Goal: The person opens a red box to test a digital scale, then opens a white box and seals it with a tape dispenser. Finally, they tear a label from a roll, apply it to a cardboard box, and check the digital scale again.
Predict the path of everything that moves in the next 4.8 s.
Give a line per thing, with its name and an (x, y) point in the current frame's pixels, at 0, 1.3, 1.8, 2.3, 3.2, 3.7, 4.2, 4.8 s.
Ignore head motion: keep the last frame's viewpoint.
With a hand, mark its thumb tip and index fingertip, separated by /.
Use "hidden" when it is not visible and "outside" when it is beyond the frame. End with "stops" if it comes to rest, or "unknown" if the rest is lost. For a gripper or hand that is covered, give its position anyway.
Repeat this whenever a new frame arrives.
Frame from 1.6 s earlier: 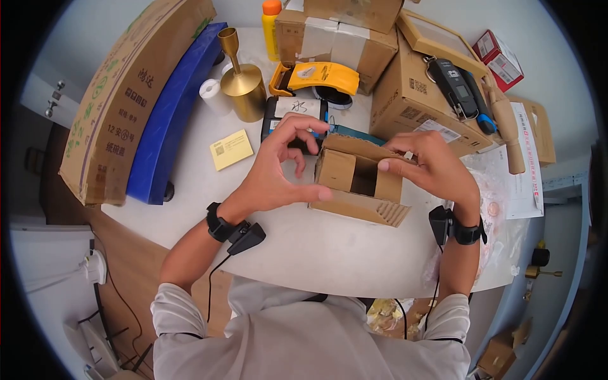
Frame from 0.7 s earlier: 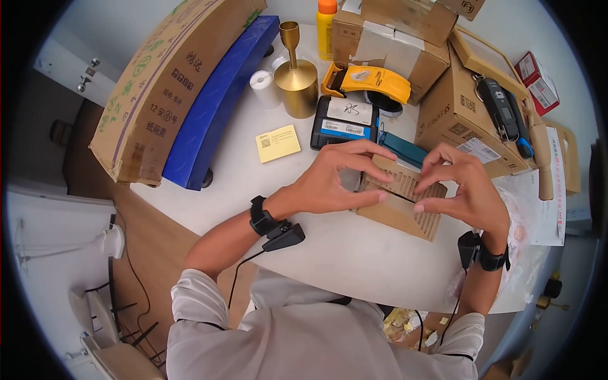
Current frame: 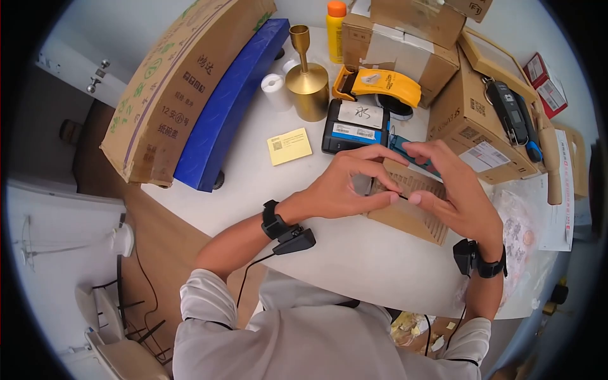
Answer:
small brown cardboard box: (409, 201) (405, 202) (414, 201) (414, 202) (412, 203) (414, 200) outside (307, 2)
left hand: (391, 200)/(396, 195) (390, 202)/(394, 194) (387, 222)/(398, 189) (388, 217)/(397, 190) (381, 191)/(395, 188) (382, 220)/(400, 190) (230, 32)/outside (301, 7)/outside
right hand: (409, 198)/(410, 148) (393, 190)/(403, 156) (430, 167)/(422, 154) (454, 167)/(457, 167) (447, 172)/(452, 186) stops

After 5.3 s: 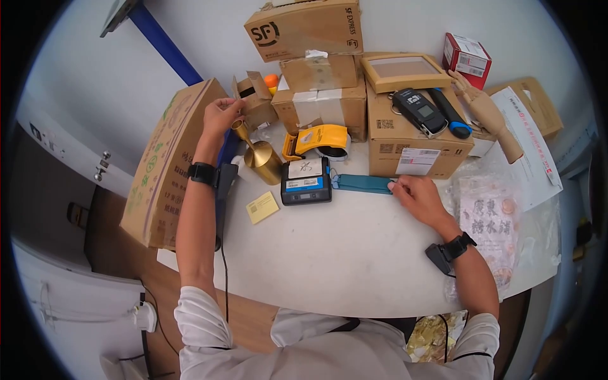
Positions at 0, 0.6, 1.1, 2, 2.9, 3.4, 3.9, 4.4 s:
left hand: (244, 99)/(238, 103) (218, 106)/(225, 118) (250, 149)/(255, 159) (371, 228)/(369, 230) stops

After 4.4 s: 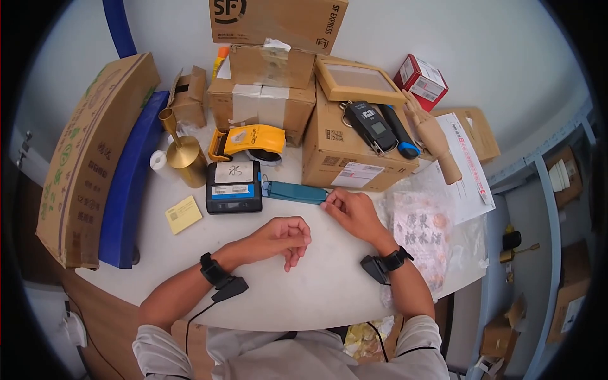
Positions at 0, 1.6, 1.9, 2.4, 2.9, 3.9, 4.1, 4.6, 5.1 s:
left hand: (308, 240)/(306, 242) (308, 240)/(306, 242) (309, 240)/(306, 242) (309, 240)/(306, 242) (309, 239)/(306, 243) (312, 248)/(313, 238) (314, 261)/(314, 252) (319, 260)/(306, 254) (318, 259)/(308, 255)

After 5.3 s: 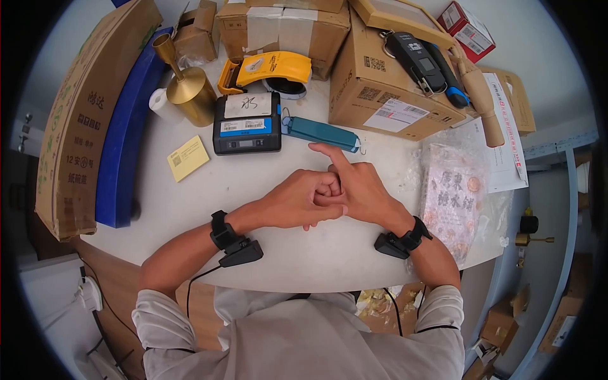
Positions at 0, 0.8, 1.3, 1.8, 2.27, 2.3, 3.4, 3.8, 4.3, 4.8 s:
left hand: (343, 212)/(333, 206) (350, 213)/(334, 206) (341, 225)/(332, 207) (339, 224)/(332, 207) (341, 226)/(333, 207) (341, 227)/(333, 208) (341, 233)/(334, 208) (341, 231)/(333, 208) (341, 229)/(333, 209) (334, 220)/(332, 207)

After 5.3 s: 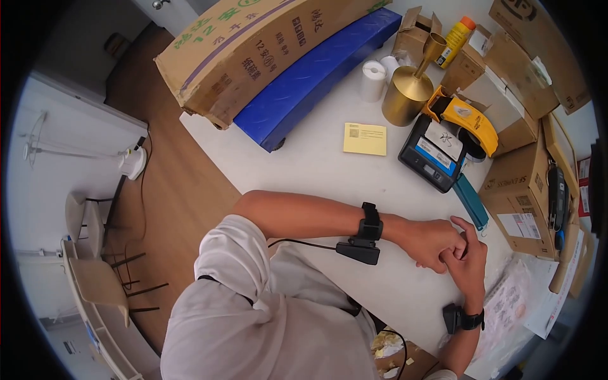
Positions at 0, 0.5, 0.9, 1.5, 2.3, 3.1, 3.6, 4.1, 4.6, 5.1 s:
right hand: (446, 248)/(454, 219) (447, 248)/(452, 221) (447, 249)/(451, 224) (446, 248)/(451, 226) (446, 247)/(451, 227) (446, 248)/(451, 228) (445, 248)/(451, 227) (444, 249)/(451, 228) (444, 250)/(452, 231) (444, 251)/(452, 233)

